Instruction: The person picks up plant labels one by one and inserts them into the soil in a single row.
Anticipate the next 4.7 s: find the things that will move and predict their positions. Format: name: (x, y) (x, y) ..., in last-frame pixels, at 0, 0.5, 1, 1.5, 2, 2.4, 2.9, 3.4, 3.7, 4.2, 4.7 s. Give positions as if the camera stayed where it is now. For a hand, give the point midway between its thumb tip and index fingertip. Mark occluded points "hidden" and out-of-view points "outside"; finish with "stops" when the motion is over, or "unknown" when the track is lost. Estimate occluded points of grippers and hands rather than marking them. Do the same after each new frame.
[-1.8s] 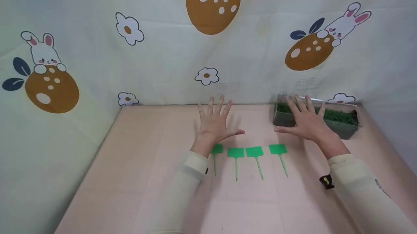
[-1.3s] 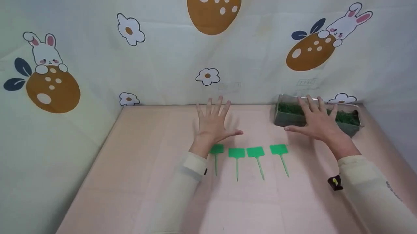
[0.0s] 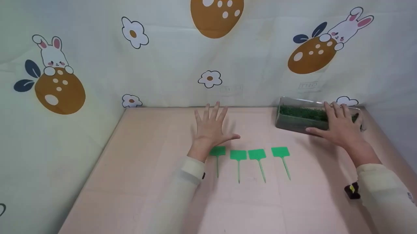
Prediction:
clear rectangular planter with green grass: (319, 119) (319, 119) (319, 119) (319, 119) (319, 119) (319, 119) (319, 119) (316, 120) (314, 120) (303, 121) (287, 122)
right hand: (313, 117) (322, 117) (333, 116) (346, 115) (351, 116) (360, 119) (365, 122) unknown

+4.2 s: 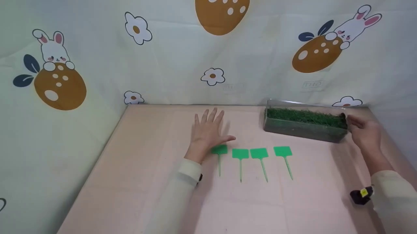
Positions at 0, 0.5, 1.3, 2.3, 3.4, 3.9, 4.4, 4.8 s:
clear rectangular planter with green grass: (306, 120) (290, 121) (267, 122) (255, 123) stops
right hand: (347, 120) (330, 119) (305, 118) (292, 119) (291, 121) stops

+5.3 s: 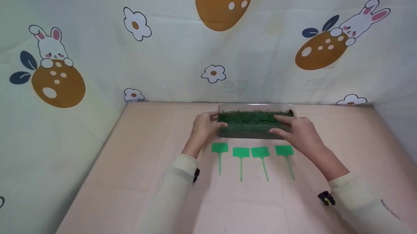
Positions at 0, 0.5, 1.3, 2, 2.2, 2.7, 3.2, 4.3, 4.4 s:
right hand: (271, 127) (245, 141) (227, 149) (220, 157) (219, 159) (217, 163) (219, 161) (223, 159) (223, 158)

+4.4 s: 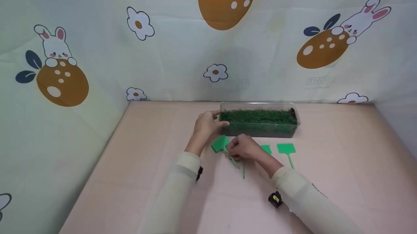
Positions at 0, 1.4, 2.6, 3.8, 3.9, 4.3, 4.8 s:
green T-shaped plant label: (223, 148) (231, 139) (234, 127) (234, 112) (234, 111) (234, 106) (234, 102)
right hand: (226, 156) (232, 149) (234, 137) (233, 122) (233, 121) (232, 116) (232, 111)

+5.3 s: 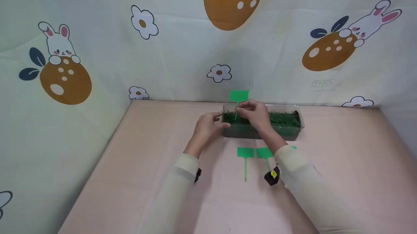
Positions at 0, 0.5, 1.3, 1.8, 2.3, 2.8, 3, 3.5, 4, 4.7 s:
green T-shaped plant label: (238, 102) (237, 102) (234, 104) (233, 106) (232, 107) (232, 107) (231, 108) stops
right hand: (234, 109) (232, 109) (231, 111) (230, 112) (230, 113) stops

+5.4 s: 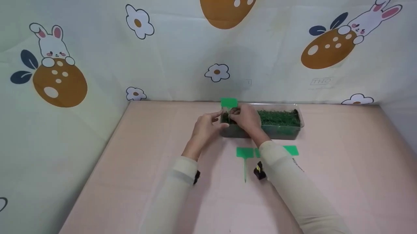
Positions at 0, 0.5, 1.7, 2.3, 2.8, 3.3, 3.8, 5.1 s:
right hand: (229, 116) (231, 118) (229, 116) (233, 115) (236, 114) (238, 114) (239, 113) (242, 112)

